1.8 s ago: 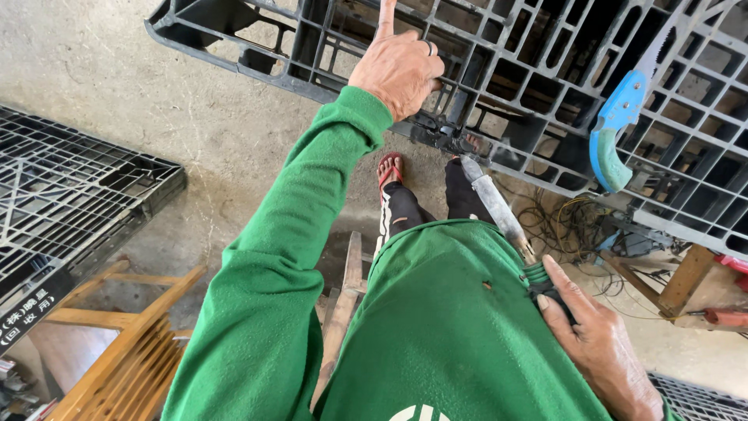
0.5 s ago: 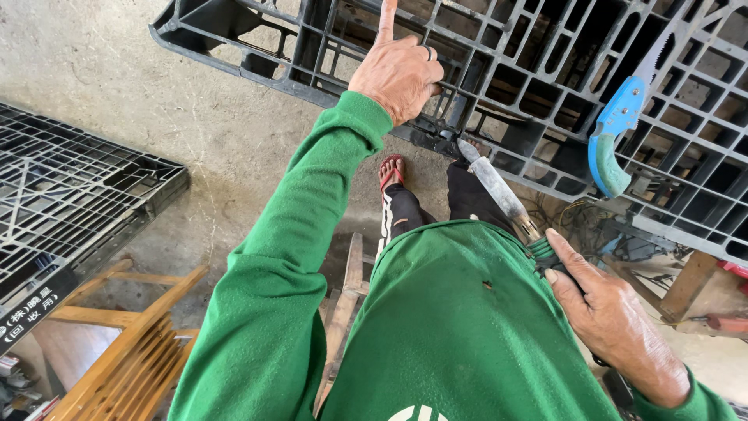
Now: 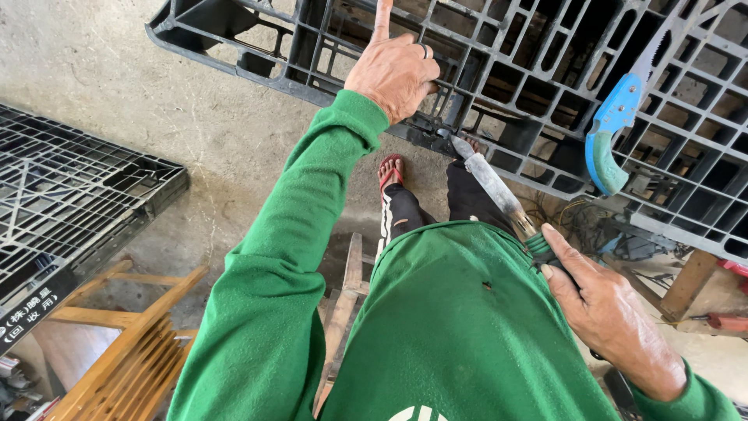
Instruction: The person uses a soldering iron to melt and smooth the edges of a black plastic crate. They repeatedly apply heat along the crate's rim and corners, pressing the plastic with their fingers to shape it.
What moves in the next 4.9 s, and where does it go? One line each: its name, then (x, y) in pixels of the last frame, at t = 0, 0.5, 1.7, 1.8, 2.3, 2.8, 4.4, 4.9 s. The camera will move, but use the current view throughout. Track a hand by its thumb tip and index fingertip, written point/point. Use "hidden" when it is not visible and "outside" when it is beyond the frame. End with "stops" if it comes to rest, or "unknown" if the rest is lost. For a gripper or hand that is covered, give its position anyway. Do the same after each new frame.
soldering iron with green and black handle: (525, 225) (517, 240) (525, 235) (524, 234) (523, 232) (528, 231) (595, 158) (585, 191)
right hand: (548, 274)/(550, 228) (532, 292)/(539, 245) (544, 284)/(552, 243) (546, 285)/(549, 240) (548, 281)/(549, 239) (557, 275)/(555, 241) (667, 151)/(624, 156) (645, 225)/(607, 179)

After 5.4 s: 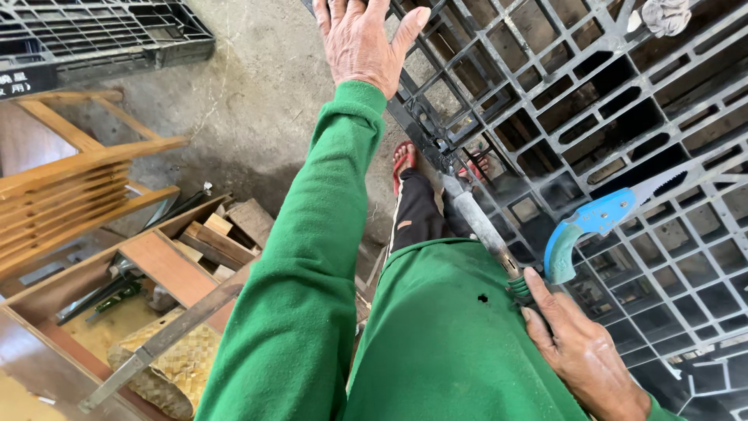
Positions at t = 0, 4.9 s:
soldering iron with green and black handle: (510, 264) (549, 243)
left hand: (426, 13)/outside (362, 55)/(328, 38)
right hand: (519, 319)/(529, 264) (581, 291)/(567, 239)

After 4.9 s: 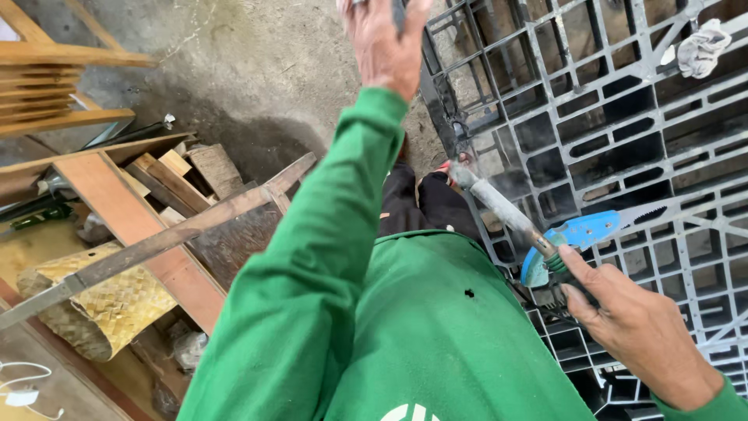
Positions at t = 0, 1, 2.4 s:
soldering iron with green and black handle: (542, 246) (530, 235) (395, 243)
left hand: (407, 10)/outside (405, 153)/(444, 151) (453, 87)/(471, 62)
right hand: (561, 295)/(562, 245) (551, 286)/(551, 236) (367, 280)/(406, 260)

